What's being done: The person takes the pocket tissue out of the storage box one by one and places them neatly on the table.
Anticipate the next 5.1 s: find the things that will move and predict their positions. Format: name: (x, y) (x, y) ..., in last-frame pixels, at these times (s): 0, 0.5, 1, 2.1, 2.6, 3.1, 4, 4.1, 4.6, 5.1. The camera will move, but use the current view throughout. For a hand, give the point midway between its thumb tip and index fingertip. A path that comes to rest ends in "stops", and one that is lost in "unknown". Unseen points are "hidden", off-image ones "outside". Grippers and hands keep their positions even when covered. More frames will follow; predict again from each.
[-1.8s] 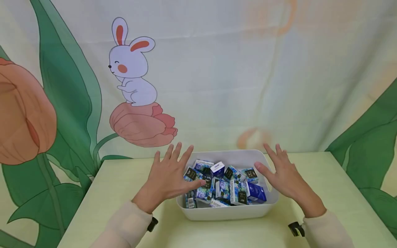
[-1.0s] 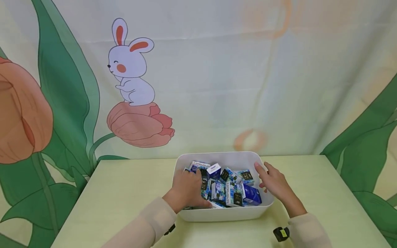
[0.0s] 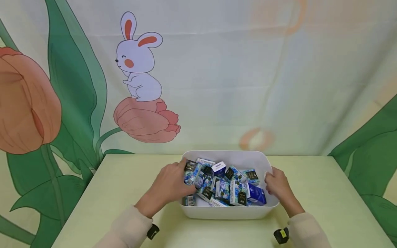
blue-green floral tissue pack: (192, 172) (138, 170) hidden (127, 177) stops
blue-green floral tissue pack: (193, 175) (193, 175) (193, 175) (193, 175) (197, 178) (197, 171) (143, 170) (142, 172) (145, 175) (145, 175)
left hand: (186, 165) (141, 166) unknown

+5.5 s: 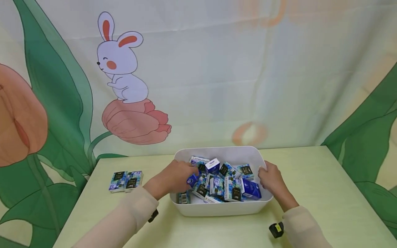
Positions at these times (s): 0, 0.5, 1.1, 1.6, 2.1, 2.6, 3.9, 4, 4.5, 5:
blue-green floral tissue pack: (183, 198) (188, 199) (196, 201) (198, 202) (199, 182) (154, 166) (147, 176) stops
left hand: (190, 175) (185, 190) (185, 193) (188, 195) (191, 176) (155, 163) (172, 159) (180, 160) (188, 176) (191, 179)

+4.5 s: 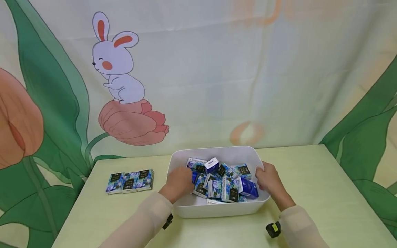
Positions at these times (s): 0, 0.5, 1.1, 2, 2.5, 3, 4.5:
dark blue tissue pack: (193, 177) (194, 179) (174, 151) (159, 174) (157, 177) stops
left hand: (186, 176) (189, 179) (173, 153) (162, 173) (163, 157) (185, 156) (191, 163)

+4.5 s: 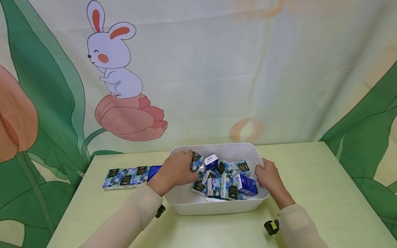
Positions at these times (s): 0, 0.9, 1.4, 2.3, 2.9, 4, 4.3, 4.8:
blue-green floral tissue pack: (196, 162) (113, 181) (108, 198) (104, 198) stops
blue-green floral tissue pack: (214, 187) (214, 187) (214, 187) (214, 187) (214, 187) (215, 186) (206, 180) (160, 171)
left hand: (190, 160) (119, 176) (114, 192) (154, 162) (196, 165) (207, 177) (195, 173) (158, 167)

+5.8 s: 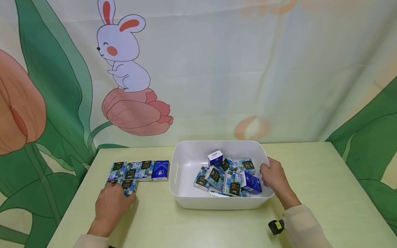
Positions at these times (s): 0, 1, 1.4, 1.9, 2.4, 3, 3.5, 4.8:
blue-green floral tissue pack: (215, 177) (215, 177) (215, 177) (218, 179) (215, 181) (192, 164) (154, 169) (145, 182)
left hand: (130, 187) (191, 158) (208, 166) (212, 172) (207, 175) (187, 161) (155, 166) (150, 175)

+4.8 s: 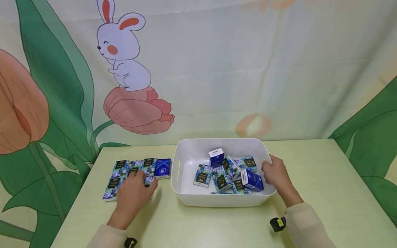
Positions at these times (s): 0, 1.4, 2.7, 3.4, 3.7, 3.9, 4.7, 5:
blue-green floral tissue pack: (148, 180) (144, 188) (144, 188) hidden hidden hidden hidden hidden
blue-green floral tissue pack: (203, 176) (204, 175) (193, 163) (159, 170) (158, 182) (159, 187) (164, 190) hidden
left hand: (152, 174) (198, 169) (188, 161) (160, 165) (158, 175) (159, 181) (167, 166) (175, 160)

